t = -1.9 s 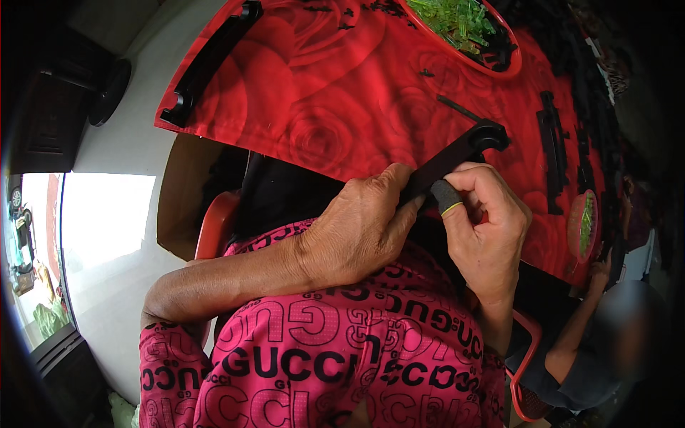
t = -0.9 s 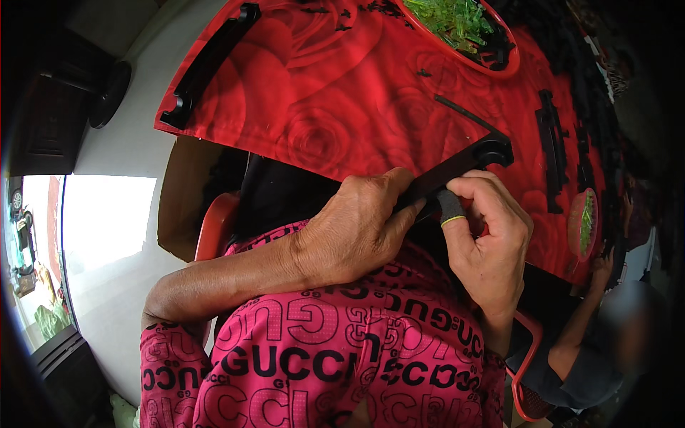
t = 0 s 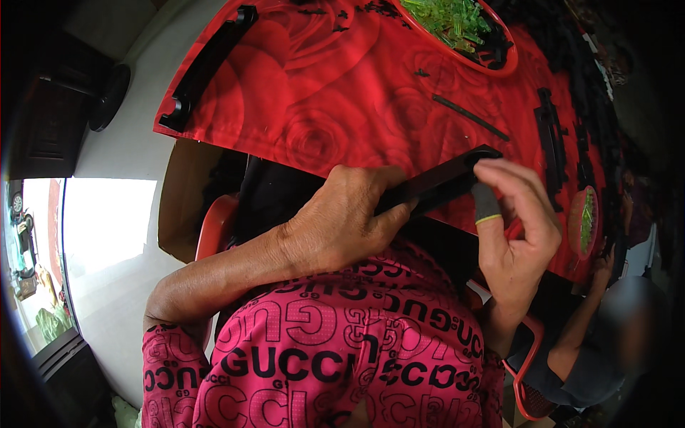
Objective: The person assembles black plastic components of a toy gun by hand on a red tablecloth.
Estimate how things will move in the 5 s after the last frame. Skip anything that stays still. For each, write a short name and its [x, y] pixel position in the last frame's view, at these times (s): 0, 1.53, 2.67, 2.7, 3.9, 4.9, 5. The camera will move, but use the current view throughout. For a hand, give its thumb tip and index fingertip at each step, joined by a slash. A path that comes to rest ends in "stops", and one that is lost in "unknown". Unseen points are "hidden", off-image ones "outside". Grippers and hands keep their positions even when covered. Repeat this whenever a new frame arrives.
long black plastic toy gun part: [422, 187] [404, 207] [422, 179] [426, 178] [425, 198] [403, 185] [405, 186]
left hand: [405, 205]/[399, 200] [395, 220]/[372, 213] [404, 175]/[403, 151] [407, 171]/[405, 147] [423, 165]/[426, 134] [379, 192]/[378, 169] [384, 194]/[381, 173]
right hand: [488, 194]/[483, 167] [438, 211]/[429, 192] [458, 188]/[455, 171] [461, 185]/[457, 170] [448, 205]/[447, 184] [443, 212]/[440, 189] [442, 213]/[439, 190]

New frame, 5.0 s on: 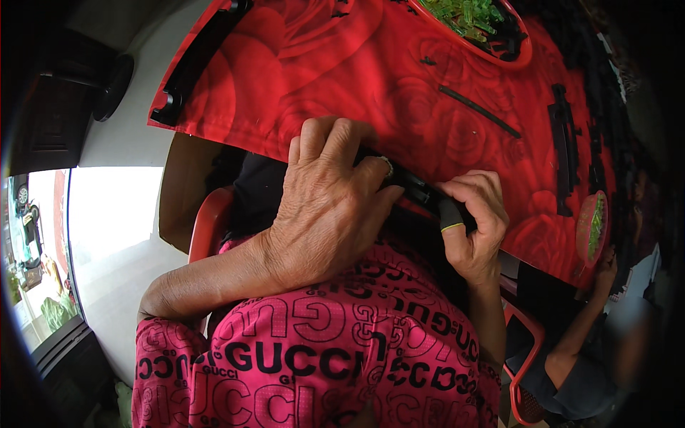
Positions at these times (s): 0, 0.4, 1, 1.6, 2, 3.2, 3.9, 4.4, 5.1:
long black plastic toy gun part: [407, 183] [407, 185] [409, 190] [434, 230] [437, 225] [447, 187] [429, 176] [431, 178] [439, 188]
left hand: [384, 192]/[381, 169] [387, 198]/[383, 174] [379, 210]/[379, 179] [402, 249]/[415, 232] [420, 244]/[425, 225] [431, 206]/[423, 196] [415, 206]/[416, 177] [417, 207]/[421, 175] [423, 209]/[409, 208]
right hand: [446, 213]/[444, 188] [435, 209]/[443, 188] [441, 197]/[447, 188] [480, 197]/[489, 197] [519, 138]/[481, 146] [563, 200]/[561, 158] [450, 205]/[449, 169] [455, 206]/[459, 183] [495, 172]/[516, 132]

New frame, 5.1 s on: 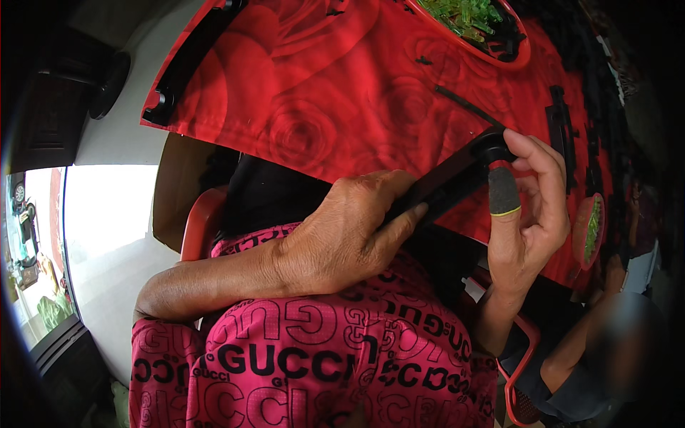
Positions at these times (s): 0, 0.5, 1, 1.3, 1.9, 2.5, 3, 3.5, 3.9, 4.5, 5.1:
long black plastic toy gun part: [433, 190] [435, 210] [437, 220] [440, 222] [444, 222] [451, 226] [454, 228] [426, 183] [420, 178] [424, 178] [416, 169]
left hand: [417, 212]/[402, 210] [420, 231]/[414, 223] [424, 241]/[416, 231] [427, 243]/[417, 233] [429, 243]/[420, 228] [416, 242]/[427, 222] [421, 254]/[438, 223] [411, 210]/[392, 207] [410, 204]/[389, 196] [401, 203]/[398, 177] [394, 197]/[381, 169]
right hand: [491, 175]/[513, 134] [483, 154]/[477, 138] [492, 159]/[480, 171] [499, 164]/[483, 171] [505, 167]/[489, 174] [550, 176]/[522, 190] [548, 180]/[523, 191] [464, 188]/[476, 153] [440, 201]/[457, 166] [450, 207]/[461, 186] [437, 205]/[451, 186]

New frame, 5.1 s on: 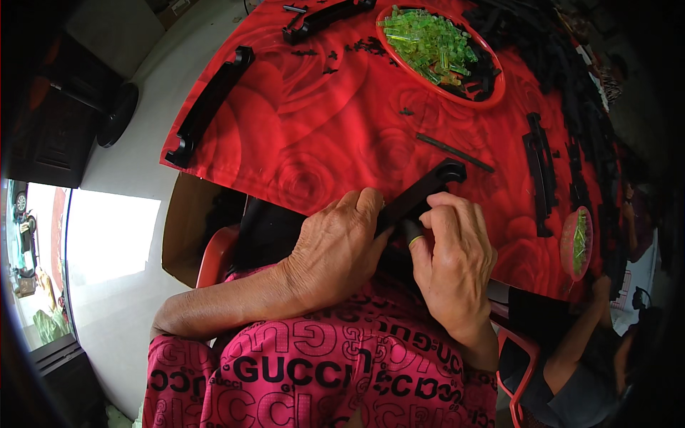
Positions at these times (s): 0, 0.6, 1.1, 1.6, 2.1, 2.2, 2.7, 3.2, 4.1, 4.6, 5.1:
long black plastic toy gun part: [400, 208] [395, 205] [397, 203] [400, 206] [406, 209] [414, 208] [420, 203] [422, 203] [433, 222] [439, 233] [444, 236]
left hand: [383, 233]/[371, 210] [384, 222]/[368, 202] [384, 221]/[367, 202] [387, 224]/[374, 203] [389, 227]/[390, 207] [396, 226]/[395, 208] [413, 217]/[405, 201] [415, 215]/[405, 202] [421, 233]/[414, 222] [426, 245]/[420, 230] [430, 250]/[425, 242]
right hand: [421, 237]/[429, 219] [418, 226]/[426, 213] [423, 218]/[432, 210] [429, 220]/[433, 212] [430, 224]/[436, 216] [435, 222]/[441, 215] [449, 219]/[448, 208] [453, 215]/[448, 206] [474, 167]/[465, 163] [486, 174]/[479, 181] [484, 180]/[479, 187]

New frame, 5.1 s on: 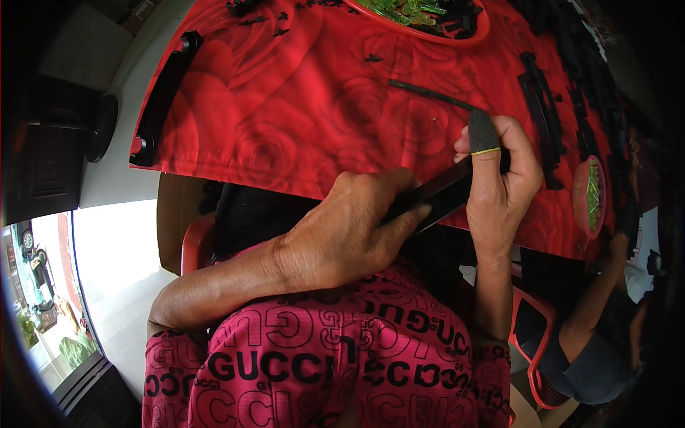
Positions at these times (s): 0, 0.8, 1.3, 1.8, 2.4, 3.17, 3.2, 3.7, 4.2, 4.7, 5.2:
long black plastic toy gun part: [432, 197] [407, 195] [404, 197] [404, 198] [404, 199] [406, 201] [406, 200] [407, 199] [405, 198] [396, 187] [395, 184]
left hand: [418, 214]/[412, 204] [393, 213]/[387, 198] [394, 213]/[389, 194] [393, 215]/[388, 194] [391, 213]/[386, 196] [390, 214]/[385, 200] [389, 213]/[384, 199] [392, 213]/[387, 200] [383, 212]/[380, 195] [378, 191]/[382, 170] [383, 191]/[382, 171]
right hand: [475, 124]/[469, 134] [440, 201]/[427, 176] [438, 199]/[425, 186] [436, 200]/[426, 187] [436, 205]/[424, 187] [434, 209]/[421, 187] [434, 210]/[422, 187] [437, 209]/[422, 186] [435, 209]/[422, 187] [425, 195]/[418, 175] [426, 189]/[419, 169]

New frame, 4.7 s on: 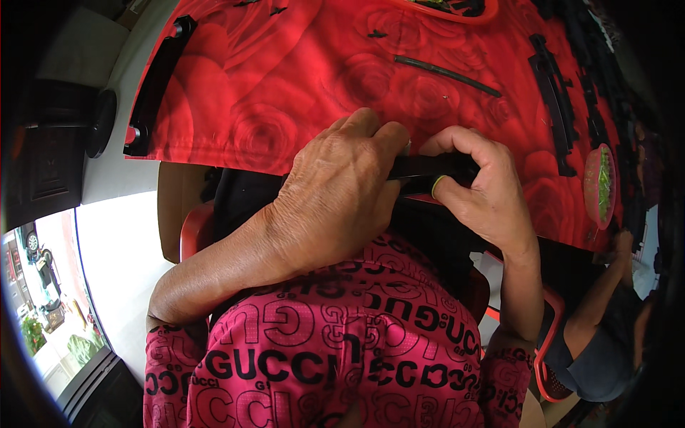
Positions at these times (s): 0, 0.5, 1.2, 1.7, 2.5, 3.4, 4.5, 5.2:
thin dark metal rod: [449, 74] [449, 74] [441, 74] [533, 127] [488, 139] [480, 161] [480, 150] [475, 156]
left hand: [387, 173]/[391, 150] [392, 172]/[391, 152] [393, 162]/[393, 144] stops
right hand: [437, 178]/[429, 156] [438, 171]/[431, 150] [457, 81]/[451, 68] [544, 134]/[549, 108] [526, 90]/[501, 151] [540, 136]/[496, 174] [537, 117]/[498, 162] [530, 122]/[491, 170]

